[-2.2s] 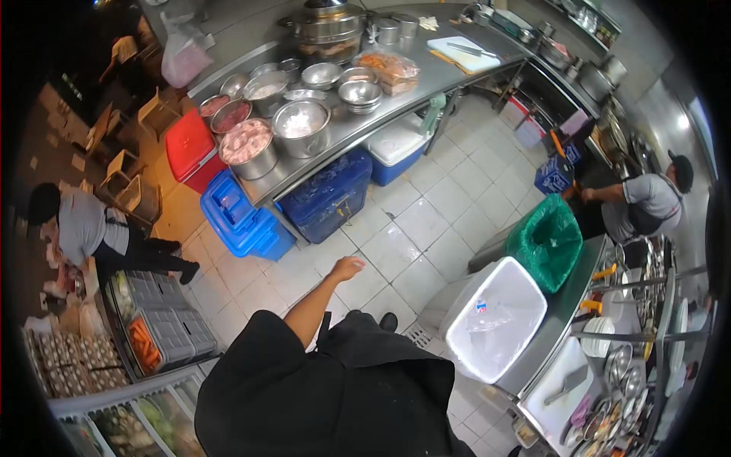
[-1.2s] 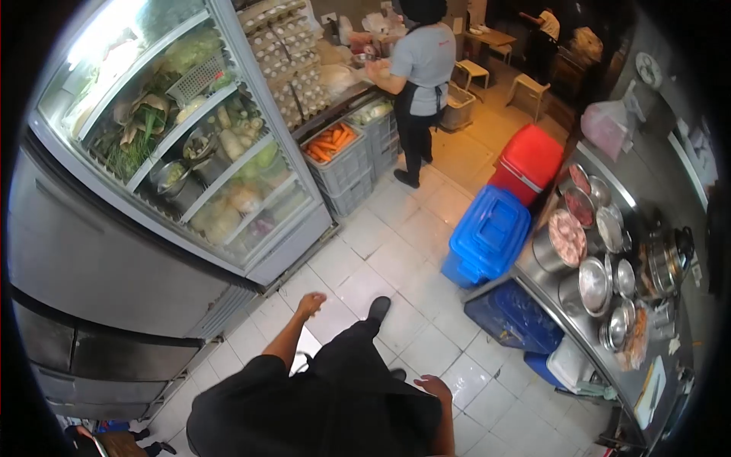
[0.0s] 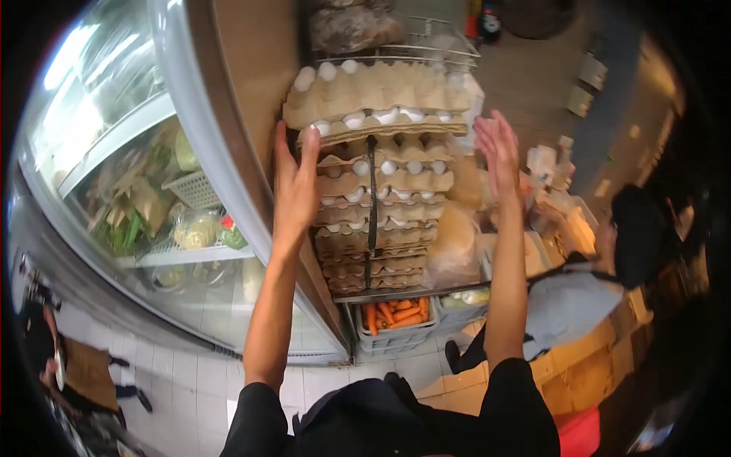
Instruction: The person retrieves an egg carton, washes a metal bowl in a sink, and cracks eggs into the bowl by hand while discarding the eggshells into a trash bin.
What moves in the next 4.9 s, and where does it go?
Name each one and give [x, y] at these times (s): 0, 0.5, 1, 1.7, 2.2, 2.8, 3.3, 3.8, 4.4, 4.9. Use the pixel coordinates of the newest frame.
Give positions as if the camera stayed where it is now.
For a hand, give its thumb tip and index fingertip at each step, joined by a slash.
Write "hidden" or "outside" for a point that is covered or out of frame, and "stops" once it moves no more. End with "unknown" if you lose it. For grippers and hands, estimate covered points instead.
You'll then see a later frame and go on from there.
stacked cardboard egg trays: [377, 101] [388, 100] [390, 103] [389, 78] [385, 92] [466, 123] [504, 48] hidden hidden hidden
left hand: [310, 131]/[282, 121] [310, 80]/[308, 90] [303, 89]/[310, 96] [279, 59]/[299, 78] [303, 66]/[328, 79] [362, 66]/[368, 75] outside unknown
right hand: [490, 123]/[492, 110] [448, 122]/[436, 91] [448, 125]/[439, 98] [440, 85]/[439, 73] [464, 76]/[436, 84] [549, 139]/[548, 118] [593, 122]/[601, 100] unknown

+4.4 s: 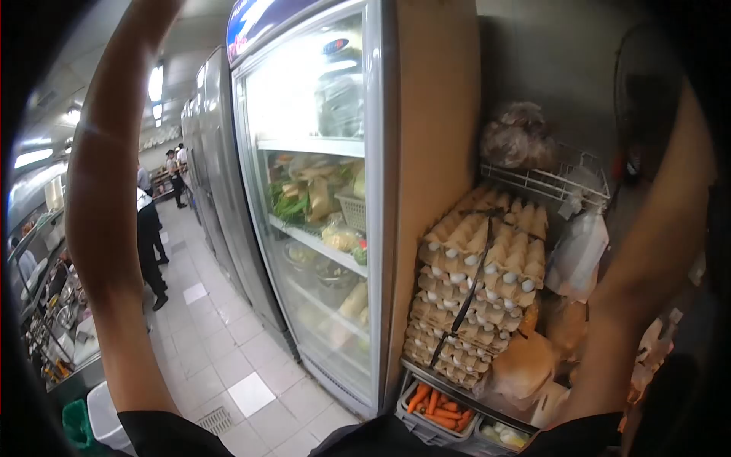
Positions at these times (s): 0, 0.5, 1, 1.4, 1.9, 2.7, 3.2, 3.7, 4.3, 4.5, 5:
right hand: [619, 215]/[636, 196] [481, 68]/[520, 55] [51, 163]/[78, 140] [79, 301]/[85, 282] [58, 388]/[64, 392] unknown

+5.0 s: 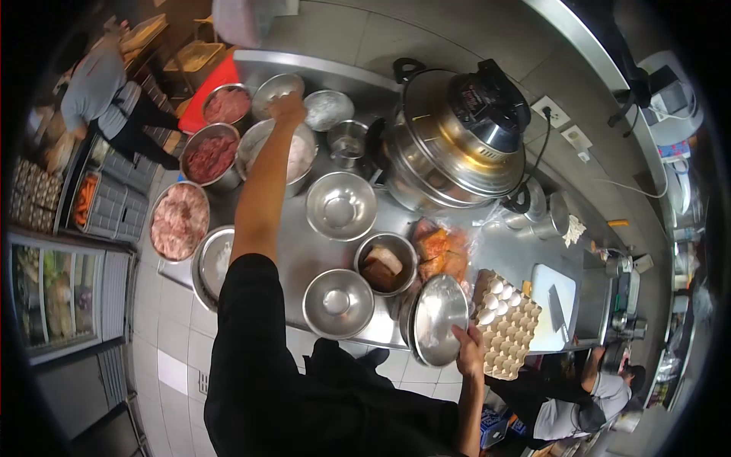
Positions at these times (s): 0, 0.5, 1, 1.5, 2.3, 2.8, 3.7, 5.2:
flour-coated shallow metal bowl: [411, 320] [423, 334] [426, 332] hidden hidden hidden hidden [574, 325]
metal mixing bowl: [441, 320] [451, 328] [453, 327] [454, 327] [525, 379] [557, 357] [592, 317] [581, 299]
small floury metal bowl: [278, 95] [278, 97] [222, 94] [282, 91] [478, 245] [554, 329] [589, 319] hidden
left hand: [302, 104]/[291, 95] [306, 107]/[305, 98] [240, 104]/[235, 98] [297, 111]/[285, 110] [283, 139]/[279, 144] [558, 331]/[557, 328] [592, 315]/[589, 307] [573, 309]/[563, 310]
right hand: [454, 325]/[453, 312] [461, 340]/[460, 331] [462, 340]/[460, 332] [467, 343]/[466, 332] [518, 396]/[521, 393] [552, 375]/[555, 371] [604, 324]/[601, 320] [582, 323]/[580, 317]

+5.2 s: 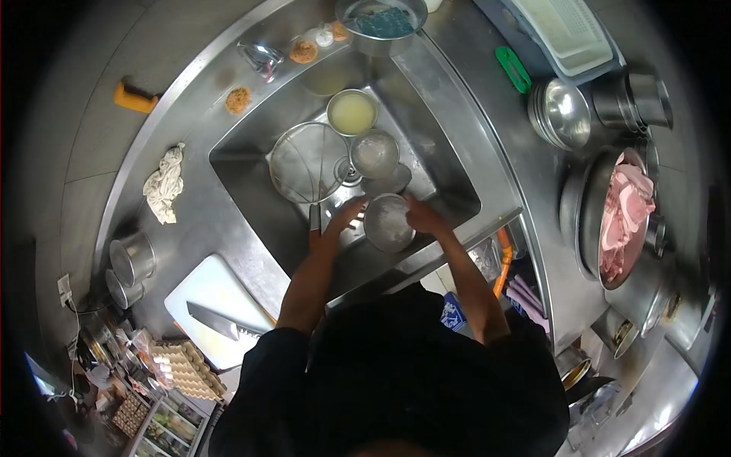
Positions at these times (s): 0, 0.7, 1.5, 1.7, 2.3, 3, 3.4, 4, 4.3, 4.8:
flour-coated shallow metal bowl: [389, 222] [386, 203] [362, 106] [356, 107] [389, 146] [389, 170] stops
metal mixing bowl: [375, 153] [375, 153] [375, 153] [375, 153] [355, 107] [321, 106] [334, 93] [339, 80] [325, 83] [334, 106]
left hand: [367, 191]/[364, 194] [346, 176]/[337, 168] [328, 93]/[305, 77] [332, 111]/[319, 107] [356, 130]/[347, 119] [304, 113]/[304, 112] [304, 95]/[308, 102] [306, 81]/[306, 55] [298, 99]/[293, 66] [303, 110]/[306, 76]
right hand: [407, 206]/[404, 188] [403, 198]/[405, 189] [388, 119]/[385, 118] [380, 117]/[378, 115] [386, 183]/[390, 178] [349, 116]/[360, 106] [335, 145]/[316, 93] [327, 135]/[320, 95] [340, 104]/[350, 102] [335, 119]/[346, 115]

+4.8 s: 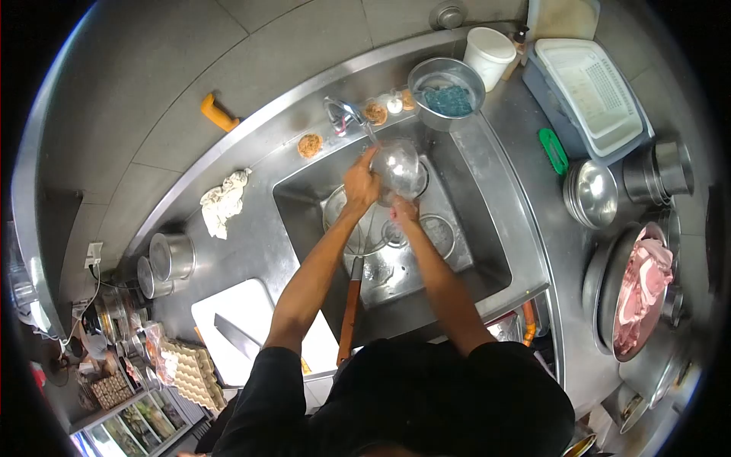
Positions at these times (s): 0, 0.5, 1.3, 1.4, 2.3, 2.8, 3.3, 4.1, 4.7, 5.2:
metal mixing bowl: [395, 170] [397, 177] [385, 157] [388, 167] [386, 193] [359, 278] [391, 179] [386, 156] [380, 177] [389, 175]
left hand: [370, 169]/[377, 139] [374, 177]/[382, 148] [377, 178]/[367, 167] [372, 180]/[366, 173] [376, 181]/[372, 181] [338, 254]/[341, 255] [369, 186]/[361, 168] [356, 135]/[367, 139] [354, 139]/[367, 164] [369, 145]/[378, 151]
right hand: [393, 182]/[403, 180] [409, 163]/[418, 169] [397, 173]/[410, 172] [400, 185]/[420, 174] [376, 206]/[371, 199] [374, 215]/[366, 209] [390, 209]/[388, 200] [422, 136]/[409, 142] [394, 147]/[391, 143] [413, 148]/[403, 146]

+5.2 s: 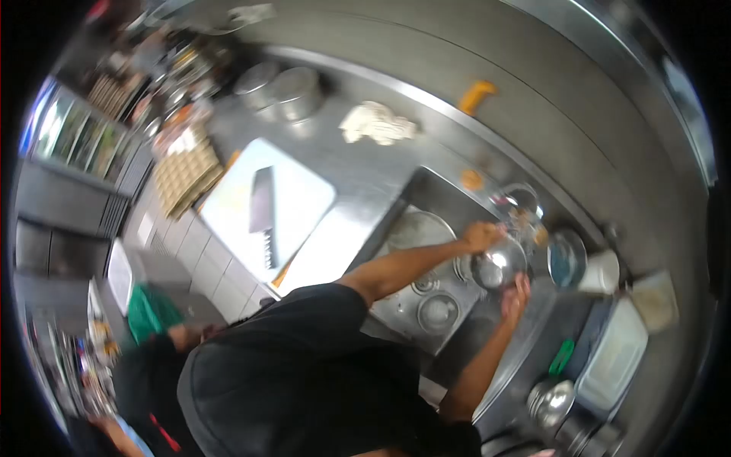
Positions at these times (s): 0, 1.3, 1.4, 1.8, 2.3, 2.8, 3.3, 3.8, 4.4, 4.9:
metal mixing bowl: [498, 262] [424, 319] [429, 294] [336, 246] [267, 192] [217, 181] stops
white egg: hidden hidden hidden hidden [154, 153] [163, 147] [170, 142] [161, 164] [190, 169] [188, 161]
white egg: hidden hidden hidden hidden [190, 145] [190, 145] [190, 144] [186, 137] [192, 162] [218, 176]
left hand: [507, 233]/[500, 239] [428, 311]/[448, 321] [426, 294]/[446, 299] [341, 253]/[332, 229] [154, 206]/[147, 202] [184, 147]/[182, 137] [182, 148]/[178, 139] [172, 170]/[178, 164] [200, 178]/[206, 165] [198, 170]/[205, 159]
right hand: [519, 265]/[515, 257] [505, 232]/[505, 220] [460, 286]/[467, 255] [386, 242]/[377, 214] [312, 188]/[295, 171] [239, 175]/[248, 172] [187, 151]/[195, 135] [184, 143]/[191, 132] [192, 166]/[193, 155] [221, 160]/[221, 169]

